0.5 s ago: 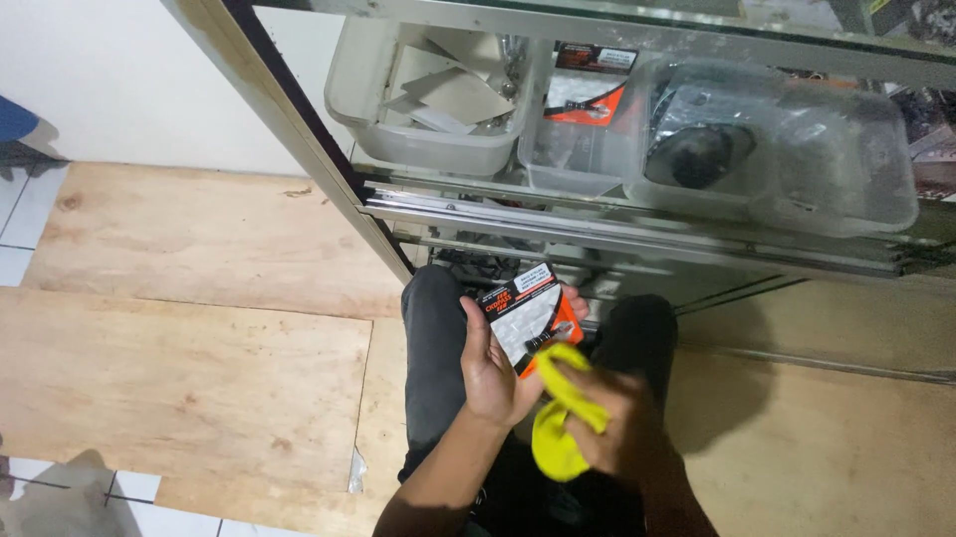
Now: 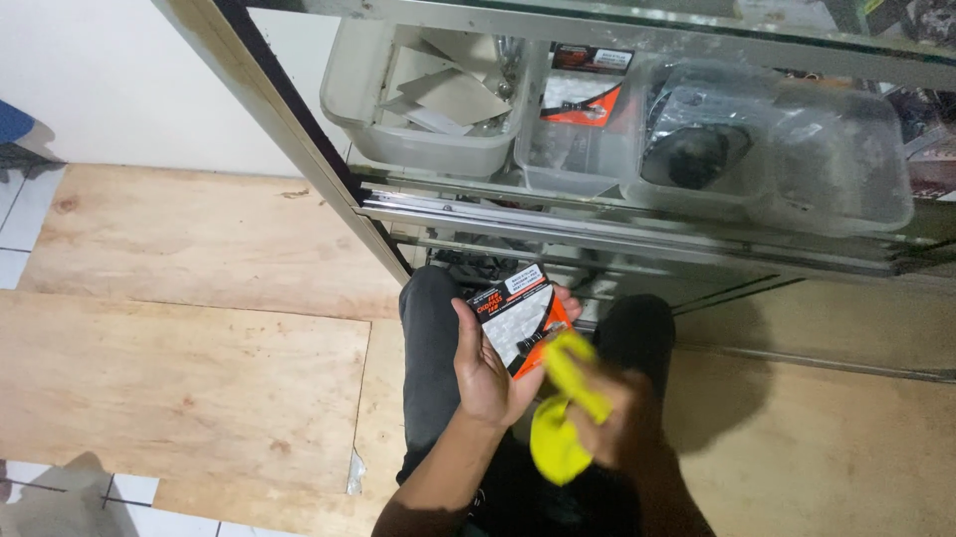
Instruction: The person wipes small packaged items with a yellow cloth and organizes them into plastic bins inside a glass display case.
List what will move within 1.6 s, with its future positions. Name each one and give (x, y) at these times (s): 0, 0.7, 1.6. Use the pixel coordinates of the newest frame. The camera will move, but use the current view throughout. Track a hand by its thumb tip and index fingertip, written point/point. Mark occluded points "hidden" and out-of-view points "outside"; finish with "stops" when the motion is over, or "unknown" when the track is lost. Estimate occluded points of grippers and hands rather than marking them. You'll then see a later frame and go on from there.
black, white and orange product package: (521, 319) (520, 317) (532, 360)
yellow cloth: (566, 410) (579, 400) (608, 418)
left hand: (452, 303)/(545, 283) (544, 337)/(551, 291) (544, 395)/(568, 337)
right hand: (579, 411)/(561, 353) (585, 409)/(574, 352) (609, 422)/(574, 377)

